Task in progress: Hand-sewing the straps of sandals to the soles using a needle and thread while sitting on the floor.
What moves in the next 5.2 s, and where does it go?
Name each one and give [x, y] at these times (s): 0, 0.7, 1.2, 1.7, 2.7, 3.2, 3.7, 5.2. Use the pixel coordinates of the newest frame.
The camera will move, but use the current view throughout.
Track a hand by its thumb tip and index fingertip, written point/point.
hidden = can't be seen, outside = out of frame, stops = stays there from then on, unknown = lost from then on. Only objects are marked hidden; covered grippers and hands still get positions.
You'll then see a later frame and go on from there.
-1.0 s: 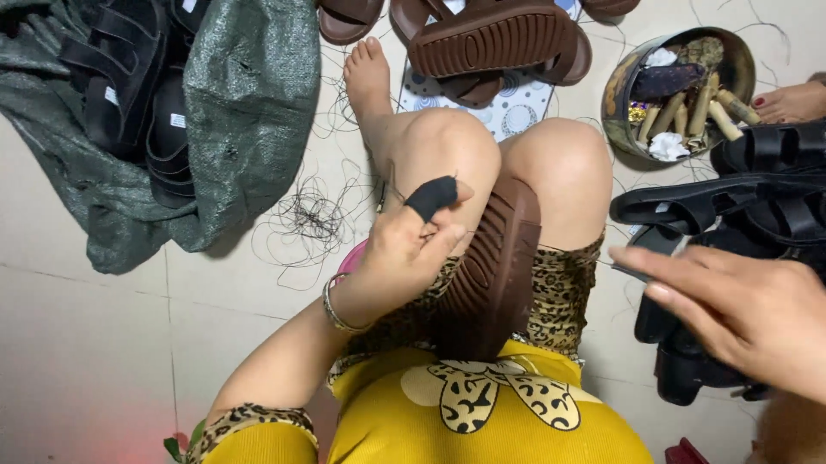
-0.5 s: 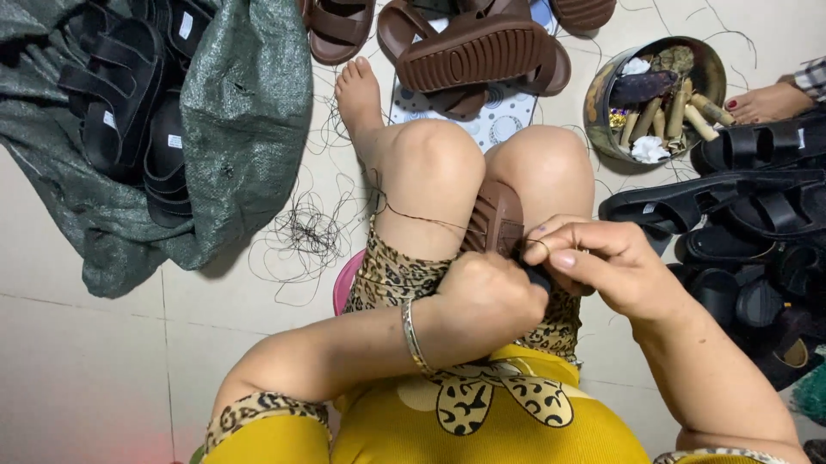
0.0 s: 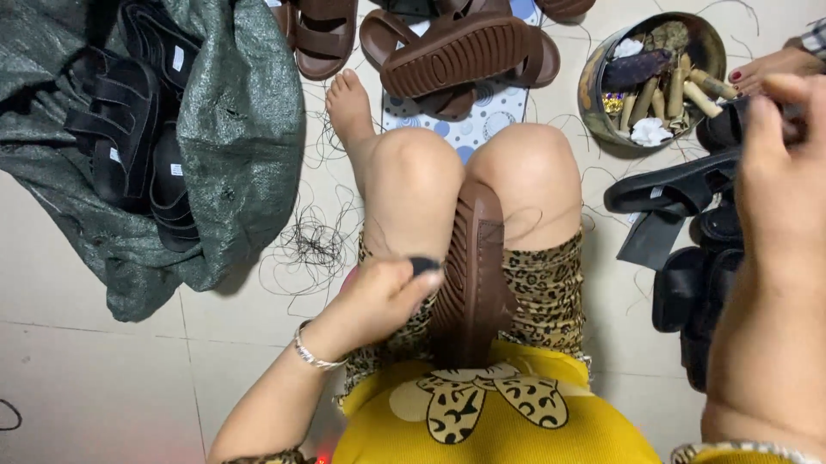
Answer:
brown sandal with ribbed sole: [470, 273] [470, 273] [474, 276] [477, 289] [474, 288] [473, 284] [473, 284] [501, 248]
sewing awl needle: [546, 242] [588, 200] [500, 241] [495, 244] [554, 244] [535, 254] hidden hidden
dark sewing thread: [506, 223] [501, 222] [530, 200] [528, 212] [521, 243] [521, 218] [523, 223] [395, 215]
left hand: [436, 278]/[419, 298] [344, 65]/[374, 74] [457, 271]/[458, 191] [479, 281]/[473, 214] [449, 251]/[456, 228] [426, 245]/[427, 208] [334, 221]/[339, 218] [194, 242]/[181, 228]
right hand: [742, 116]/[745, 100] [557, 224]/[561, 265] [544, 269]/[506, 237] [552, 273]/[507, 236] [612, 260]/[571, 225] [552, 273]/[531, 250] [757, 143]/[754, 128] [496, 248]/[546, 185]

